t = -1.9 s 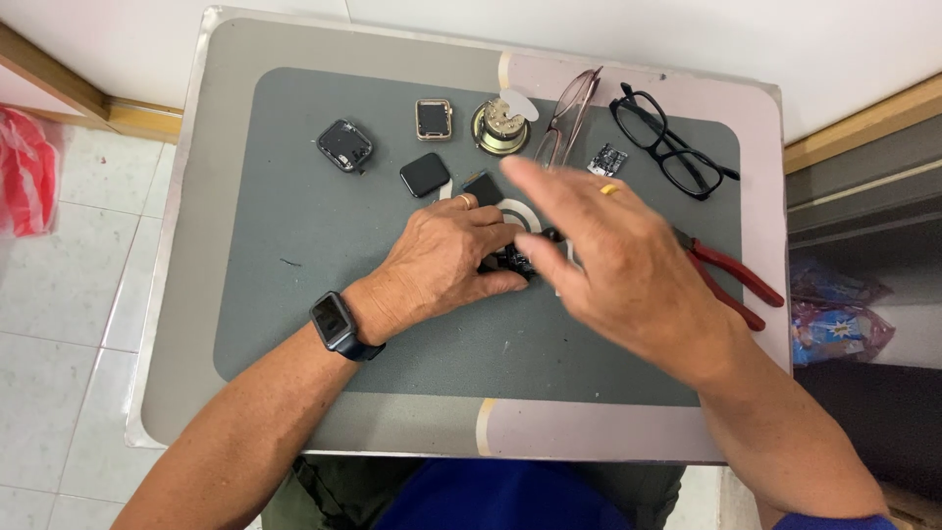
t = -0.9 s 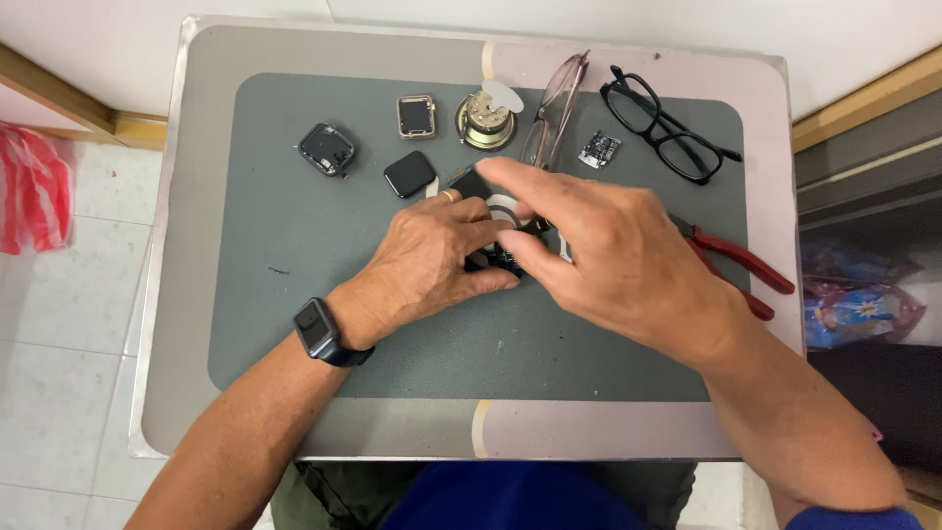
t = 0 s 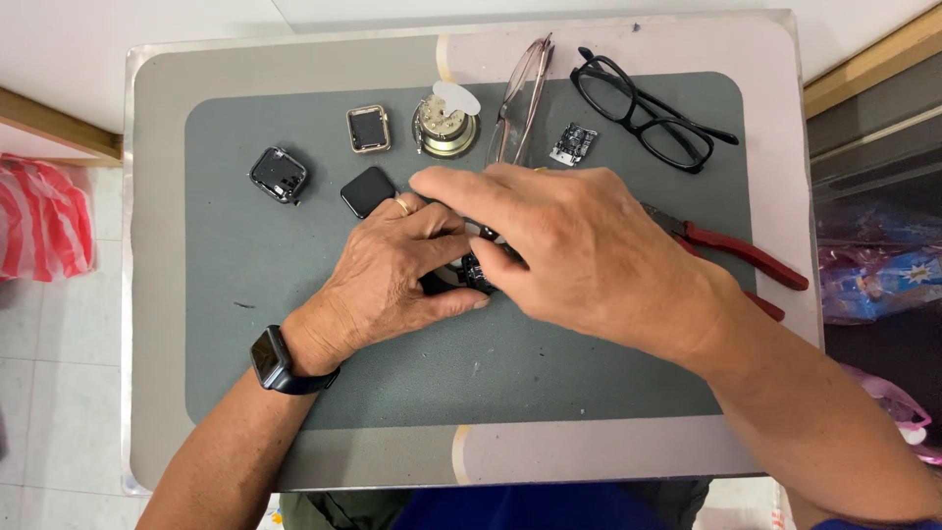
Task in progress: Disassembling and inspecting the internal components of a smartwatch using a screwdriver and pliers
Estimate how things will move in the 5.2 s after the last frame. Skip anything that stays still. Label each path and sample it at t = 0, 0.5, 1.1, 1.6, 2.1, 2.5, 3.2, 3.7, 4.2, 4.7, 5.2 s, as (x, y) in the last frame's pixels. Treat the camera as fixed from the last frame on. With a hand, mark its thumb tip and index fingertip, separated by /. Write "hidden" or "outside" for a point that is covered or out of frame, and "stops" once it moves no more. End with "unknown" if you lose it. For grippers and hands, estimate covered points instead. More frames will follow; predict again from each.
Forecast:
black precision screwdriver: (495, 238) (493, 246) (491, 256) hidden hidden hidden (491, 249) (501, 253) stops
left hand: (489, 300)/(482, 249) (492, 301)/(473, 250) (495, 291)/(463, 263) (492, 297)/(473, 244) (493, 288)/(483, 244) (493, 295)/(482, 245) (494, 300)/(488, 240) (493, 300)/(490, 240) (495, 303)/(489, 252) (492, 305)/(478, 258) (493, 302)/(485, 253)
right hand: (485, 224)/(422, 184) (449, 225)/(439, 191) (462, 224)/(406, 200) (455, 219)/(427, 180) (489, 238)/(403, 204) (443, 234)/(425, 187) (491, 247)/(409, 190) (503, 250)/(418, 198) (466, 224)/(413, 185) (471, 230)/(442, 179) (498, 244)/(437, 194)

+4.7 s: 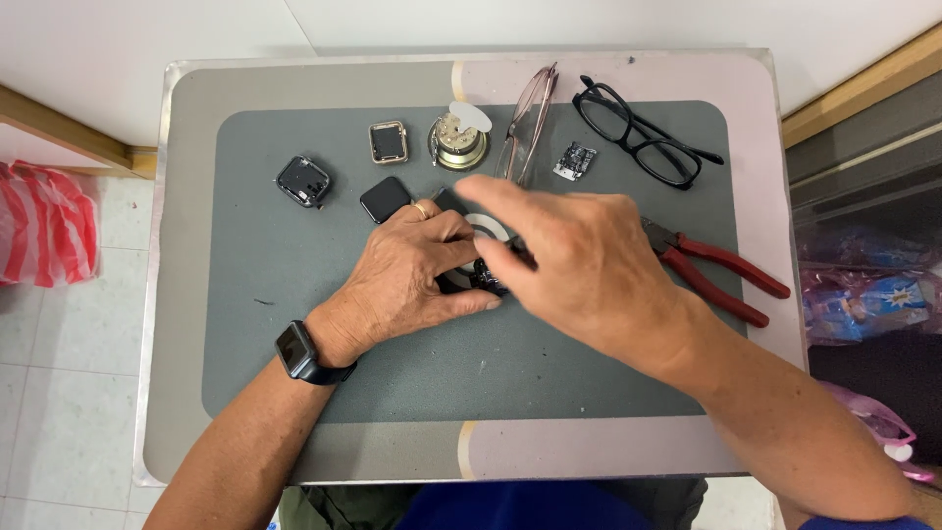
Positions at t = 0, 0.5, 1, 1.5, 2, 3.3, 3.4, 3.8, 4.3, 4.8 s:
left hand: (500, 303)/(487, 260) (501, 300)/(493, 257) (502, 300)/(470, 262) (503, 301)/(492, 257) (501, 302)/(495, 253) (502, 303)/(493, 257) (503, 302)/(497, 255) (501, 303)/(490, 258) (505, 298)/(500, 245) (502, 291)/(487, 262)
right hand: (485, 231)/(462, 182) (509, 243)/(457, 195) (468, 242)/(473, 189) (512, 246)/(473, 200) (511, 234)/(462, 188) (496, 233)/(462, 192) (491, 239)/(447, 194) (479, 231)/(477, 196) (501, 246)/(437, 195) (482, 244)/(456, 215)

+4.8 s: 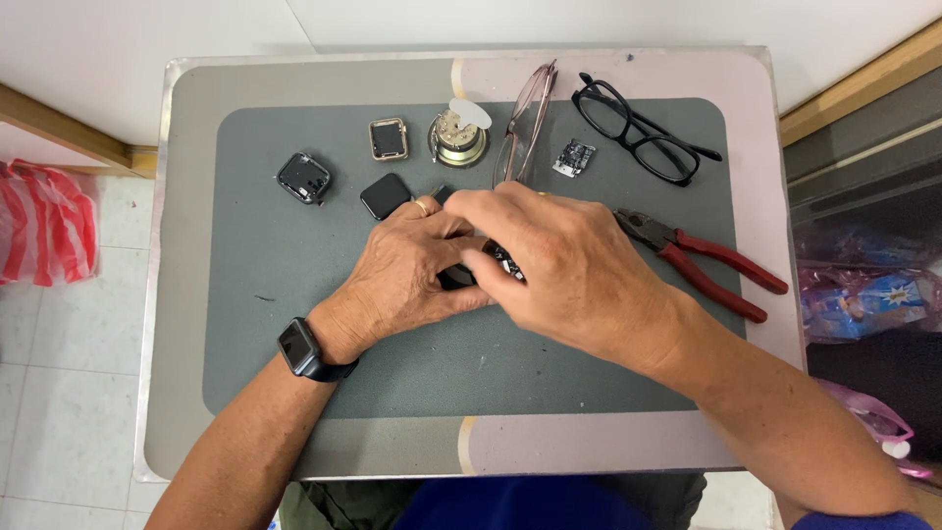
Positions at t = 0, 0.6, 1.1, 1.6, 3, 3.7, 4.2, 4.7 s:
black precision screwdriver: (505, 259) (511, 255) (507, 244) (508, 251) (513, 235) (505, 227) (562, 173) (562, 196)
left hand: (502, 287)/(486, 258) (504, 292)/(490, 252) (505, 297)/(475, 258) (506, 293)/(494, 252) (503, 297)/(484, 256) (503, 296)/(490, 254) (502, 290)/(492, 226) (488, 215)/(482, 212)
right hand: (482, 240)/(456, 210) (511, 241)/(447, 197) (482, 222)/(453, 196) (509, 234)/(449, 199) (482, 221)/(460, 175) (511, 237)/(466, 196) (564, 168)/(559, 119) (571, 188)/(568, 147)

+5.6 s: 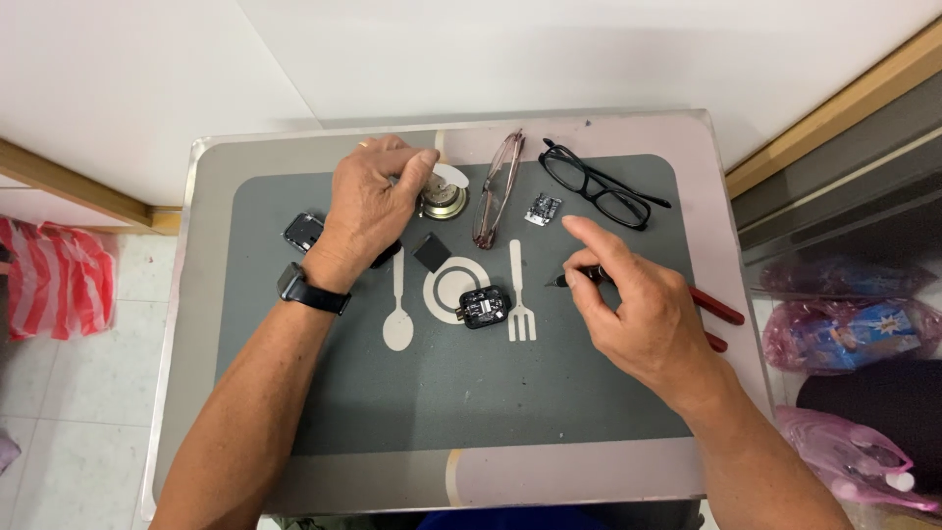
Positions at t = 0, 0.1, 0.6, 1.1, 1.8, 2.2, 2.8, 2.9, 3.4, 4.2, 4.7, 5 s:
black precision screwdriver: (583, 277) (582, 275) (561, 285) (546, 308) (532, 308) (499, 307) (482, 307) (487, 305) (470, 311) (482, 316) stops
left hand: (428, 152)/(438, 170) (421, 151)/(433, 173) (485, 333)/(474, 274) (483, 324)/(477, 278) (485, 329)/(476, 280) (485, 328)/(476, 280) (488, 332)/(473, 283) stops
right hand: (579, 272)/(570, 221) (578, 269)/(569, 220) (540, 277)/(562, 234) (533, 302)/(555, 283) (513, 306)/(527, 282) (508, 313)/(511, 301) (496, 300)/(485, 293) (491, 303)/(499, 298) (488, 303)/(469, 299) (495, 296)/(476, 296) (504, 307)/(479, 295) (493, 305)/(475, 295)

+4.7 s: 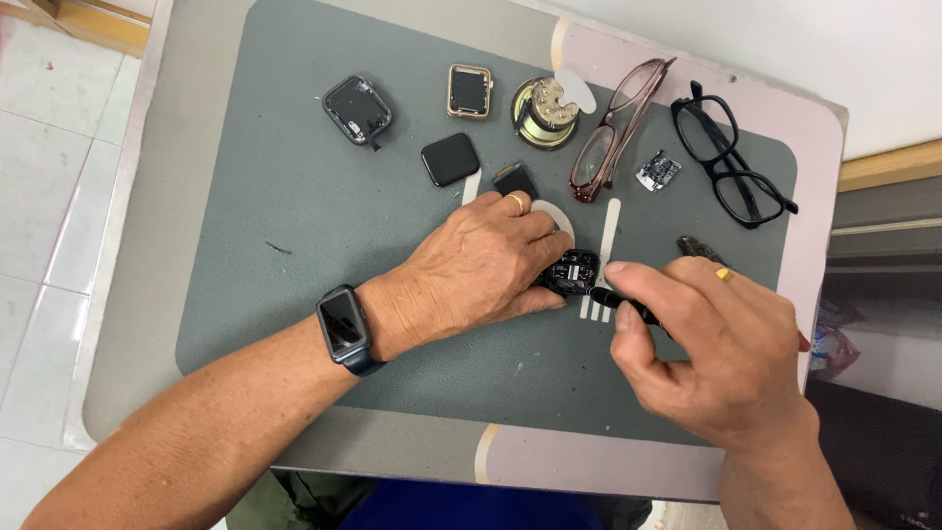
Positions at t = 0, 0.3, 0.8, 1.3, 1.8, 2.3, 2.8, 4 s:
right hand: (639, 295)/(619, 274) (624, 289)/(615, 274) (632, 297)/(622, 267) (616, 295)/(626, 275) (631, 301)/(623, 280) (624, 302)/(624, 275) (628, 292)/(625, 267) (621, 301)/(611, 273)

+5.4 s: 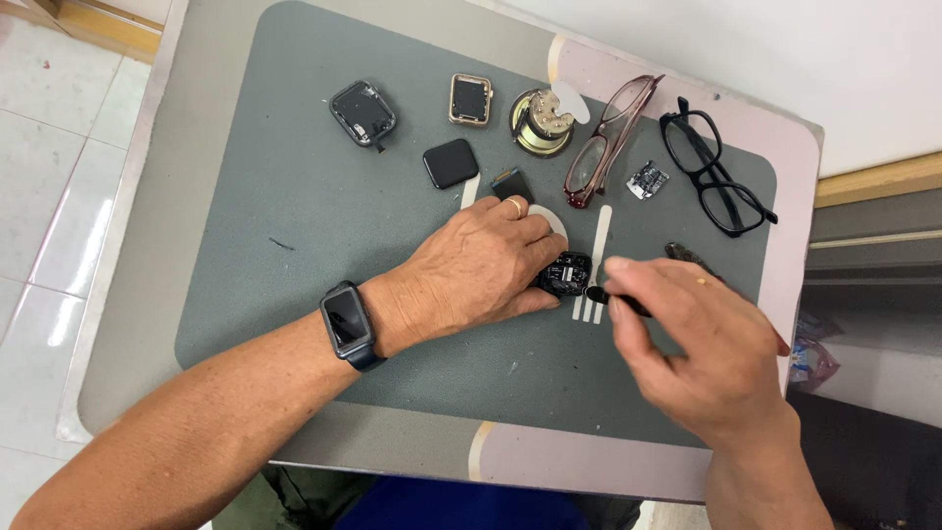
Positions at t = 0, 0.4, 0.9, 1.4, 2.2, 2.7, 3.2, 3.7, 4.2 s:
black precision screwdriver: (618, 300) (617, 301) (625, 301) (631, 301) stops
right hand: (623, 292)/(615, 267) (624, 296)/(614, 271) (616, 295)/(623, 264) (625, 289)/(626, 263) (627, 292)/(631, 253) (609, 299)/(631, 255) (615, 285)/(642, 245) (628, 289)/(634, 248) (631, 296)/(629, 258)

